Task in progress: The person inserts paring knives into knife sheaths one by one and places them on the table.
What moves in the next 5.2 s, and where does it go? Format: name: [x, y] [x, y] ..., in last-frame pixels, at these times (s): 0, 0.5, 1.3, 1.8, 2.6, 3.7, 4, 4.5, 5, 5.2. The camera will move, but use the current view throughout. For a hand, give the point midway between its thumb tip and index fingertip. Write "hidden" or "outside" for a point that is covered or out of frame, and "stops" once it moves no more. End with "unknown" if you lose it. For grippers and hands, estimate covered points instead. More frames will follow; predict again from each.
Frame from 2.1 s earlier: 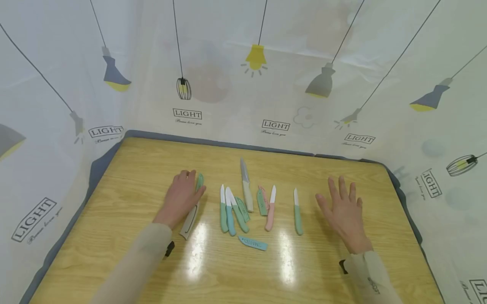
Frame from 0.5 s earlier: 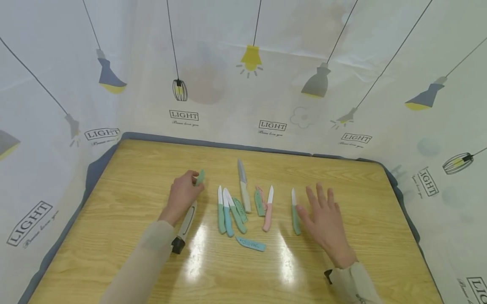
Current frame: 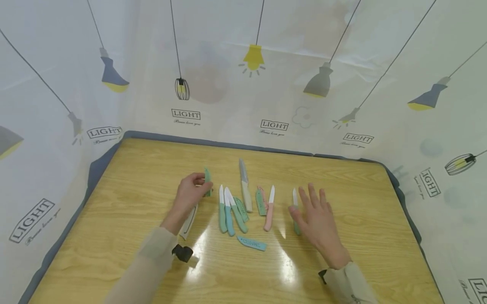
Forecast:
green knife sheath: [208, 182] [214, 188] [221, 194] [221, 195] [223, 194] [230, 192] stops
green-handled paring knife: [295, 204] [296, 207] [296, 210] [297, 210] [300, 209] [281, 210] [269, 215] [259, 221] [256, 224] [256, 224]
left hand: [212, 178] [219, 184] [226, 190] [226, 191] [228, 189] [233, 186] stops

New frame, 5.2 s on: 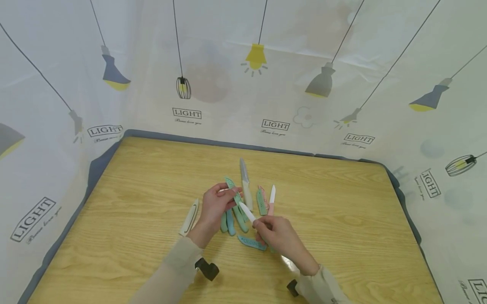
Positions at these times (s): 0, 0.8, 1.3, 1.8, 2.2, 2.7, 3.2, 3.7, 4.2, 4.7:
green-handled paring knife: [257, 224] [256, 223] [254, 223] [252, 221] [251, 219] stops
right hand: [254, 224] [252, 223] [251, 222] [250, 220] [248, 218] stops

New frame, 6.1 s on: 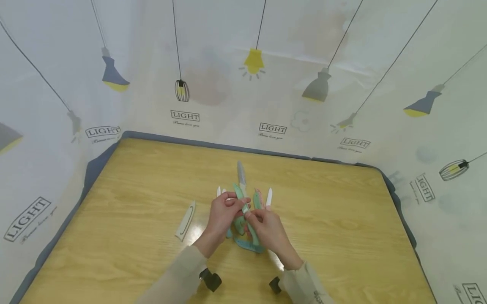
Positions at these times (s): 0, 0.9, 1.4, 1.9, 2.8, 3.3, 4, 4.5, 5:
green knife sheath: [240, 196] [279, 199] [304, 196] stops
green-handled paring knife: [250, 220] [282, 221] [305, 211] stops
green knife sheath: [257, 203] [257, 203] [257, 203] [257, 203] [261, 207] [262, 204] [263, 199] [243, 188] [228, 194]
left hand: [244, 196] [236, 190] [216, 188] [218, 193] [260, 198] [259, 201] [262, 201] [247, 189] [233, 188]
right hand: [246, 215] [279, 214] [302, 212] [303, 212] [305, 201] [304, 202] [302, 203] [295, 204] [277, 207]

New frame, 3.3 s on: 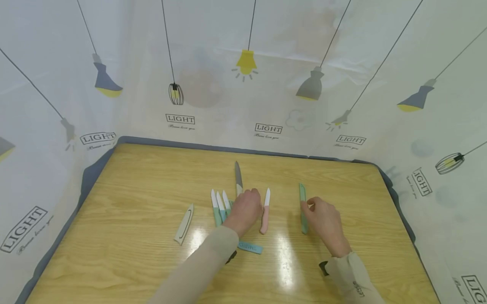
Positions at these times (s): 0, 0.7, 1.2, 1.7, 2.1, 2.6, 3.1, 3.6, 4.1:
green knife sheath: [259, 204] [261, 199] [240, 189] [225, 196] [216, 195] [208, 195] stops
left hand: [257, 201] [260, 201] [245, 190] [230, 189] [222, 189] [213, 189] stops
right hand: [302, 200] [300, 202] [293, 203] [275, 206] [251, 210] [231, 214] [232, 215] [233, 218] [239, 219]

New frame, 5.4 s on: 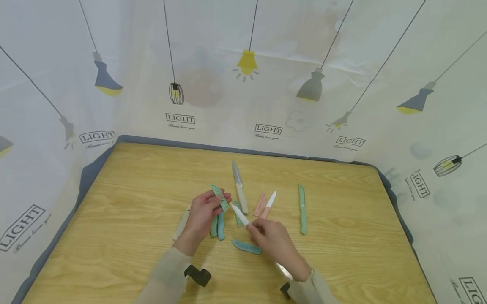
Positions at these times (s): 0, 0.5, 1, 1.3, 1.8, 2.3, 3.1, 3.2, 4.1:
green knife sheath: [220, 198] [223, 197] [225, 198] [226, 198] [227, 199] [229, 200] [233, 201] [233, 201] [236, 204]
left hand: [225, 191] [227, 190] [230, 191] [230, 191] [232, 192] [234, 194] [236, 194] [236, 194] [241, 198]
right hand: [249, 226] [246, 228] [246, 229] [246, 230] [244, 230] [244, 229] [242, 225] [242, 225] [241, 220]

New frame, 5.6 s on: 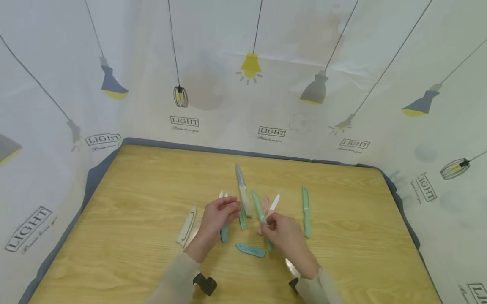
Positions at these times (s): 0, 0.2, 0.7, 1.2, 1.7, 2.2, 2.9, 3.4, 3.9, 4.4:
green knife sheath: [258, 204] [286, 200] [318, 200] stops
green-handled paring knife: [266, 226] [290, 221] [321, 215] [319, 215] [319, 214] [319, 214] [319, 214] [319, 214] [319, 214] hidden
green knife sheath: [243, 218] [243, 218] [243, 218] [243, 218] [243, 218] [243, 218] hidden hidden [238, 202] [224, 200]
left hand: [237, 198] [219, 194] [204, 194] [206, 197] [223, 198] [241, 206] [244, 209] [240, 210] [239, 205] [229, 198]
right hand: [264, 222] [288, 217] [318, 218] [318, 217] [318, 214] [318, 205] [313, 205] [313, 206] [311, 208] [304, 210]

